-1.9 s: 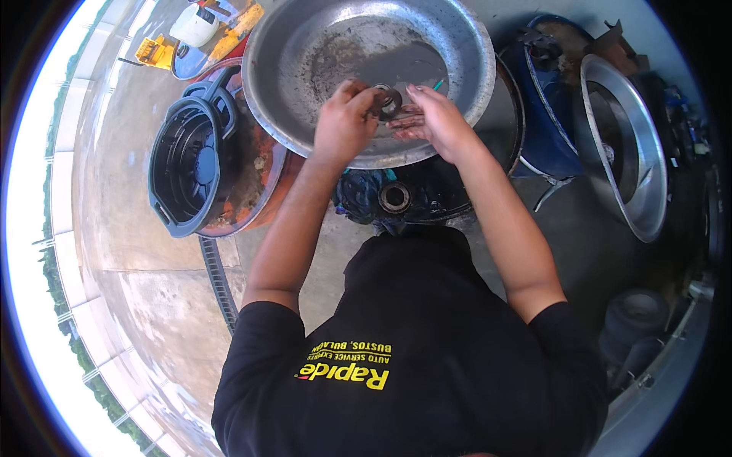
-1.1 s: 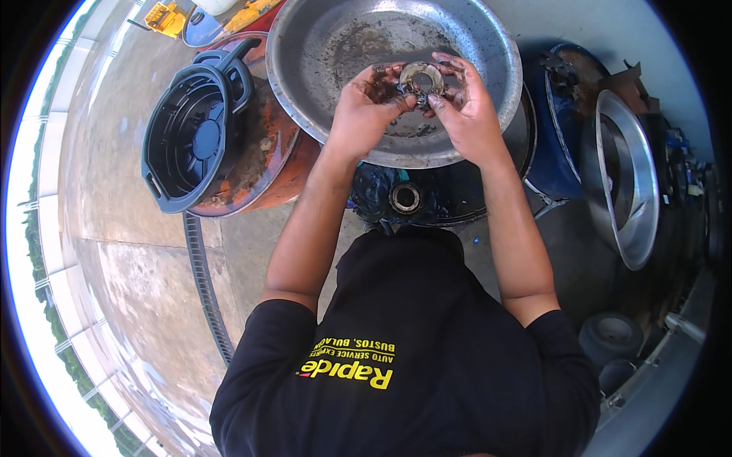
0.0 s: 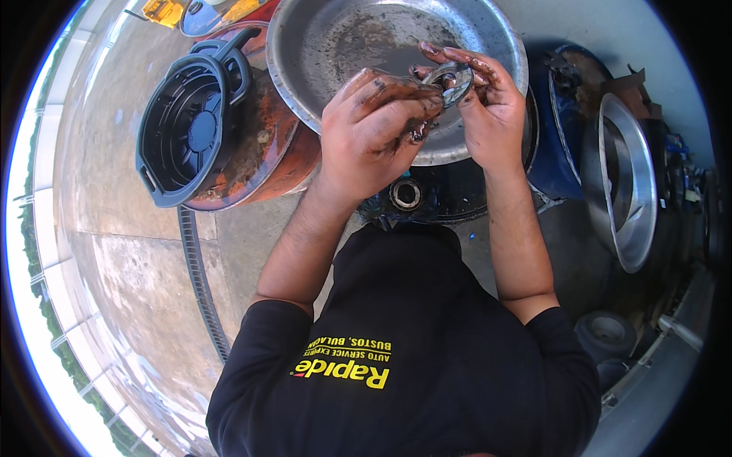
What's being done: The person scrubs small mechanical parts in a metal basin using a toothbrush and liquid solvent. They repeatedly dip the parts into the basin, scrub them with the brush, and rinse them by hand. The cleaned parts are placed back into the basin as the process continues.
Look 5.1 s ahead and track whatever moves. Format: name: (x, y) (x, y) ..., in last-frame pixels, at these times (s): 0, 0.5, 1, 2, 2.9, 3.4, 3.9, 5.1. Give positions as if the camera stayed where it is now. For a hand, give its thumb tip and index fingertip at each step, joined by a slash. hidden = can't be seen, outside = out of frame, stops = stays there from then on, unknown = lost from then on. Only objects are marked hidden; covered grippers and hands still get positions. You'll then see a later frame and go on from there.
flat metal washer: (447, 85) (399, 63) (395, 68) (413, 87) (413, 83) (411, 87) (413, 83) (405, 85)
left hand: (420, 122)/(428, 103) (360, 58)/(349, 50) (380, 79)/(386, 63) (403, 85)/(401, 75) (402, 86)/(395, 72) (395, 92)/(393, 88) (399, 101)/(404, 74) (397, 102)/(389, 89)
right hand: (451, 79)/(447, 51) (404, 65)/(408, 56) (399, 75)/(400, 66) (425, 105)/(419, 84) (422, 105)/(419, 84) (418, 106)/(414, 85) (420, 106)/(415, 86) (405, 93)/(408, 86)

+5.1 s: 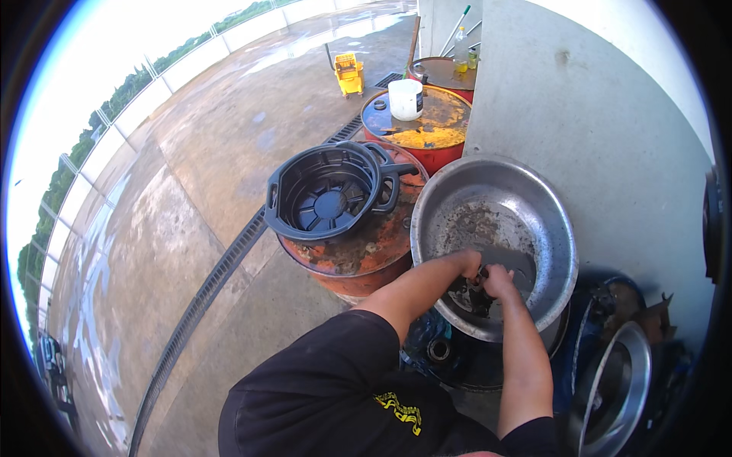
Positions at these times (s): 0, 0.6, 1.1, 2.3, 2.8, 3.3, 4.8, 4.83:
flat metal washer: (483, 273) (499, 258) (496, 250) (470, 279) hidden hidden hidden hidden
left hand: (470, 282)/(470, 270) (500, 248)/(497, 246) (492, 253)/(490, 254) (472, 255)/(465, 248) (462, 271)/(456, 260) (476, 269)/(470, 260) (502, 254)/(503, 256) (502, 256)/(503, 259)
right hand: (480, 279)/(485, 275) (505, 246)/(499, 250) (506, 251)/(502, 254) (474, 280)/(472, 270) (519, 272)/(522, 263) (511, 275)/(515, 268) (514, 263)/(518, 260) (514, 263)/(519, 257)

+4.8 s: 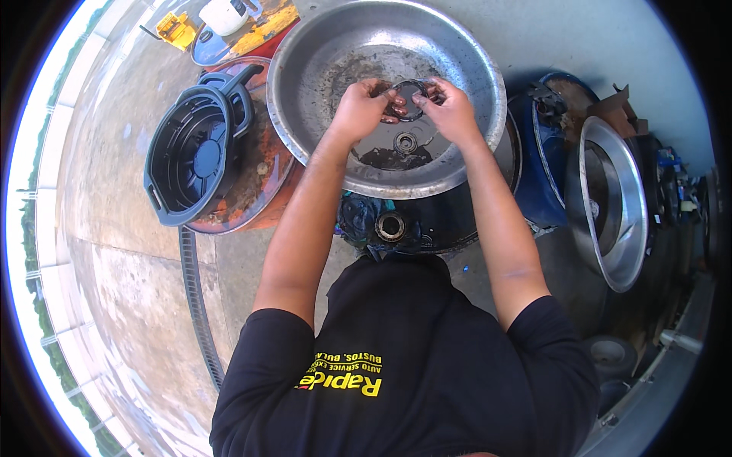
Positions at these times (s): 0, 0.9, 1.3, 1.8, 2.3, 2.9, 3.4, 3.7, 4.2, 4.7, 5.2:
black ring seal: (407, 99) (407, 105) (408, 104) (409, 99) (405, 106) (408, 96) (402, 100) (404, 90) (409, 100) (415, 96) (420, 108)
left hand: (396, 92)/(400, 95) (397, 97)/(398, 98) (396, 100)/(387, 93) (407, 114)/(397, 117) (390, 109)/(382, 104) (396, 99)/(391, 106) (391, 95)/(384, 99) (395, 92)/(388, 100) (394, 92)/(387, 87) (398, 90)/(388, 84) (405, 93)/(404, 80)
right hand: (416, 93)/(420, 85) (423, 90)/(420, 87) (416, 97)/(417, 94) (422, 84)/(425, 78) (418, 99)/(418, 90) (420, 100)/(425, 88) (414, 100)/(415, 93) (415, 104)/(411, 102) (425, 98)/(417, 101) (429, 100)/(416, 103) (444, 96)/(429, 103)

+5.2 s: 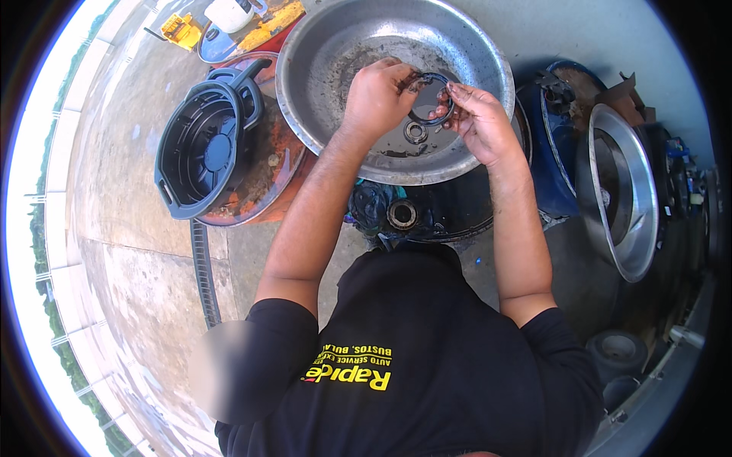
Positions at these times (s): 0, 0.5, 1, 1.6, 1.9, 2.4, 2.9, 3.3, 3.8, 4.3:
black ring seal: (429, 98) (428, 92) (428, 96) (433, 98) (448, 95) (436, 97) (404, 102) (394, 93) (399, 80) (395, 78)
green and white toothbrush: hidden hidden hidden hidden hidden hidden hidden hidden (454, 91) (425, 98)
left hand: (414, 84)/(412, 71) (411, 86)/(408, 73) (417, 83)/(409, 73) (417, 91)/(407, 88) (381, 53)/(373, 43) (377, 125)/(374, 118) (401, 93)/(409, 100) (388, 90)/(385, 77) (373, 63)/(393, 59) (369, 56)/(391, 56)
right hand: (452, 85)/(438, 93) (447, 92)/(434, 91) (453, 86)/(437, 89) (454, 93)/(438, 99) (467, 89)/(454, 96) (435, 105)/(438, 109) (413, 112)/(412, 106) (455, 117)/(449, 113) (471, 105)/(469, 98) (433, 114)/(437, 120)

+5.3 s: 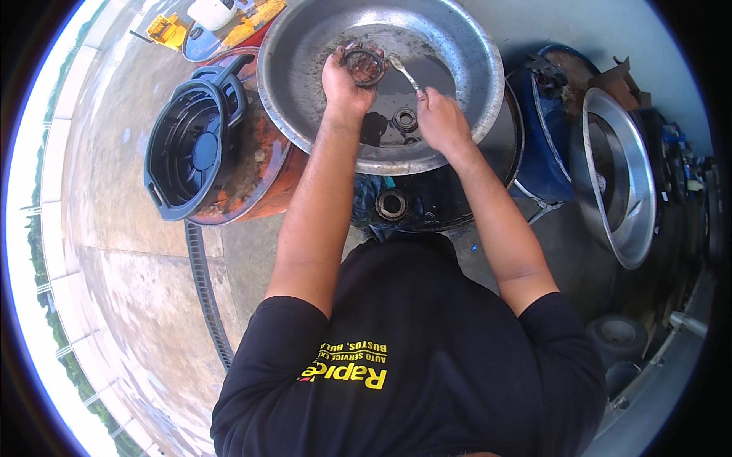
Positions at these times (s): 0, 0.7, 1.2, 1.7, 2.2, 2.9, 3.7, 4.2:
black ring seal: (364, 67) (365, 73) (365, 83) (367, 77) (376, 74) (368, 76) (378, 86) (396, 84)
green and white toothbrush: (411, 79) (408, 85) (438, 95) (406, 88) (407, 87) (431, 82) (394, 96) (395, 69)
left hand: (335, 49)/(356, 42) (348, 49)/(373, 49) (350, 59)/(375, 60) (349, 54)/(375, 54) (366, 51)/(392, 59) (353, 53)/(383, 61) (356, 54)/(379, 60) (389, 64)/(396, 66)
right hand: (413, 92)/(418, 102) (416, 97)/(421, 104) (446, 99)/(448, 98) (416, 99)/(419, 96) (419, 111)/(414, 96) (442, 94)/(443, 92) (413, 111)/(411, 100) (412, 83)/(412, 80)

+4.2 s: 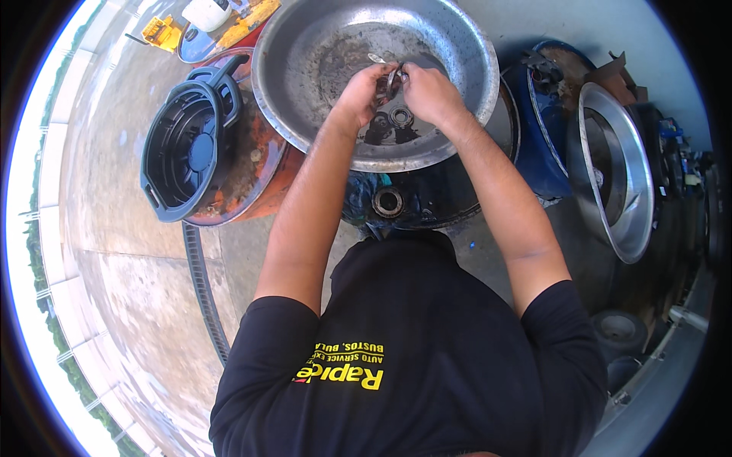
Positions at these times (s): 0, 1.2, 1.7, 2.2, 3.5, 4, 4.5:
black ring seal: (392, 82) (356, 68) (356, 71) (370, 72) (356, 71) (349, 77) (354, 81)
green and white toothbrush: (391, 67) (419, 75) (391, 95) (396, 92) (401, 83) (430, 95) (393, 87)
left hand: (385, 62)/(393, 65) (332, 54)/(361, 46) (331, 50)/(356, 48) (355, 48)/(380, 51) (331, 53)/(363, 49) (324, 64)/(352, 53) (323, 63)/(354, 58)
right hand: (408, 80)/(408, 78) (432, 87)/(432, 81) (411, 98)/(410, 94) (419, 99)/(420, 96) (410, 104)/(409, 95) (438, 94)/(439, 95) (405, 105)/(405, 100)

